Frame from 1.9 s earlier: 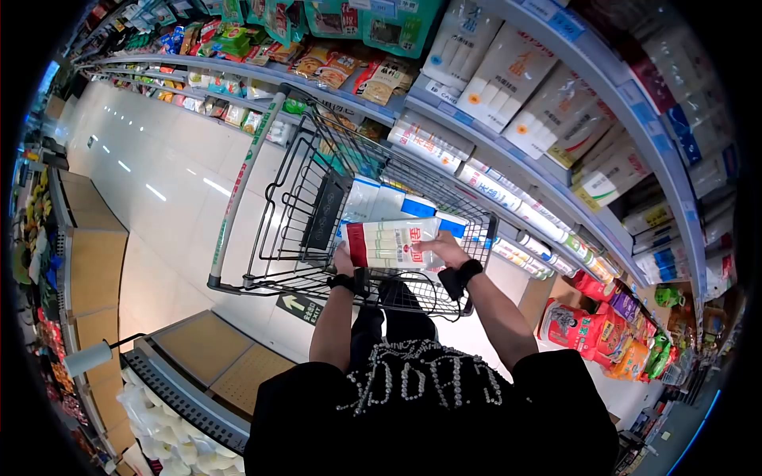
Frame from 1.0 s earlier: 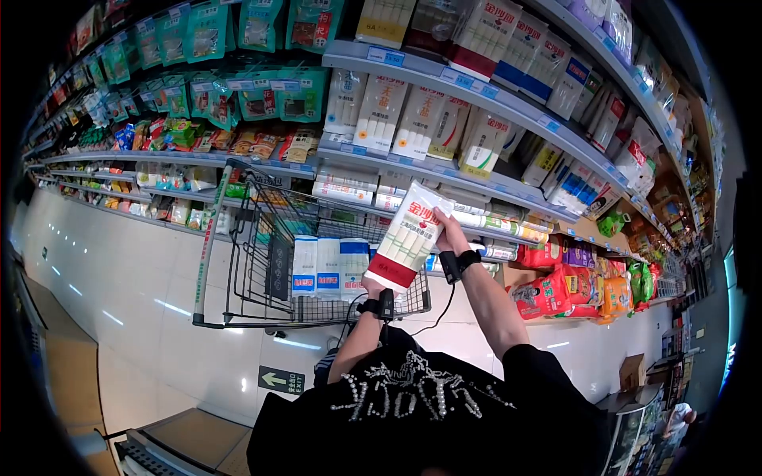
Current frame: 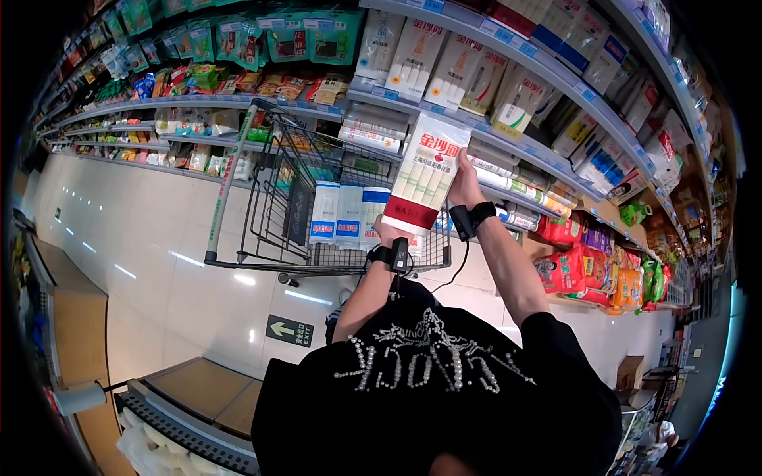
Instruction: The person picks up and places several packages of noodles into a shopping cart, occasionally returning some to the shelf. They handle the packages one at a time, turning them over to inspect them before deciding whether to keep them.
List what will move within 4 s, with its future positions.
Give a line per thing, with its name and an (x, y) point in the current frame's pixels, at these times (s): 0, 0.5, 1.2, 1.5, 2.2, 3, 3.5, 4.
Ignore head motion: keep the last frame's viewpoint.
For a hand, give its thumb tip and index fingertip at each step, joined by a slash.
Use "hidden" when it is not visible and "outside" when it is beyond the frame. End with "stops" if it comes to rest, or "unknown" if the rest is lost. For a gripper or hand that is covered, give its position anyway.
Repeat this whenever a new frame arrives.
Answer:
white noodle package with red band: (426, 174) (424, 176) (422, 176) (427, 171) (563, 12) outside outside (542, 6)
left hand: (386, 204)/(403, 190) (388, 205)/(401, 190) (386, 205)/(401, 190) (388, 200)/(405, 185) (514, 27)/(502, 15) (504, 17)/(492, 13) (515, 18)/(509, 4) (417, 192)/(415, 190)

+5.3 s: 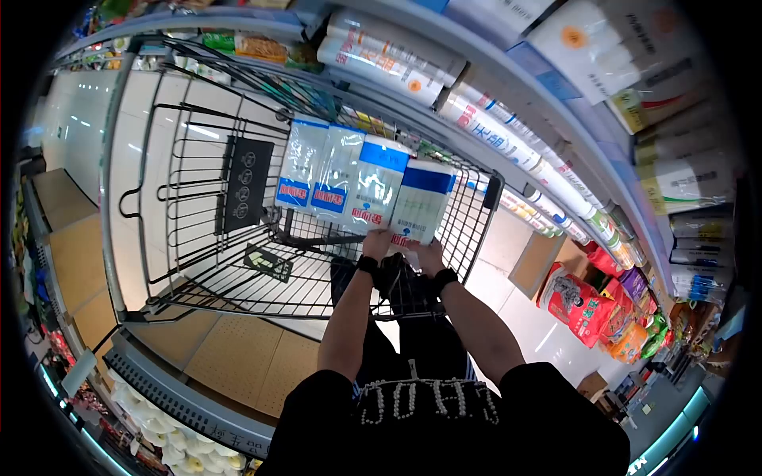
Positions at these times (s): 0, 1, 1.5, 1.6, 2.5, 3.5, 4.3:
white noodle package with blue band: (420, 203) (443, 346) (491, 351) (492, 368) (458, 385) (461, 379) hidden
left hand: (387, 230)/(387, 231) (385, 354)/(415, 337) (364, 370)/(396, 350) (379, 384)/(420, 372) (387, 391)/(419, 391) (391, 389)/(423, 385) unknown
right hand: (406, 241)/(415, 231) (479, 394)/(479, 367) (537, 404)/(539, 376) (541, 425)/(541, 397) (525, 451)/(498, 422) (488, 448)/(500, 415) unknown

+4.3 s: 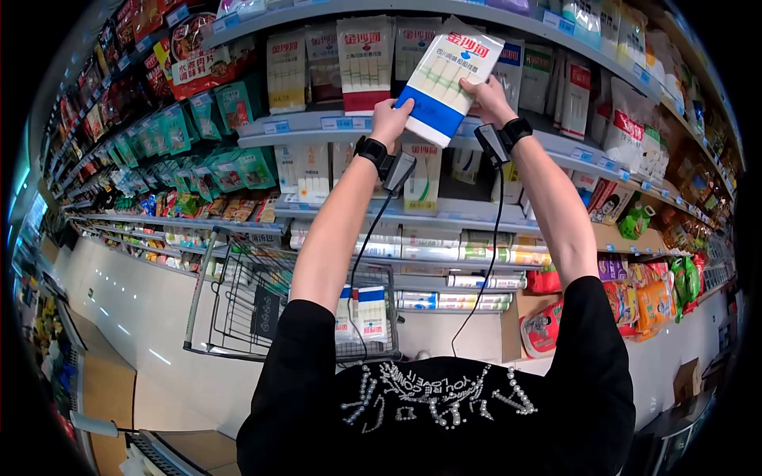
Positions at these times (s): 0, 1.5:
white noodle package with blue band: (448, 82) (421, 78)
left hand: (413, 99)/(408, 102) (336, 311)/(339, 311)
right hand: (461, 76)/(466, 71) (368, 258)/(363, 259)

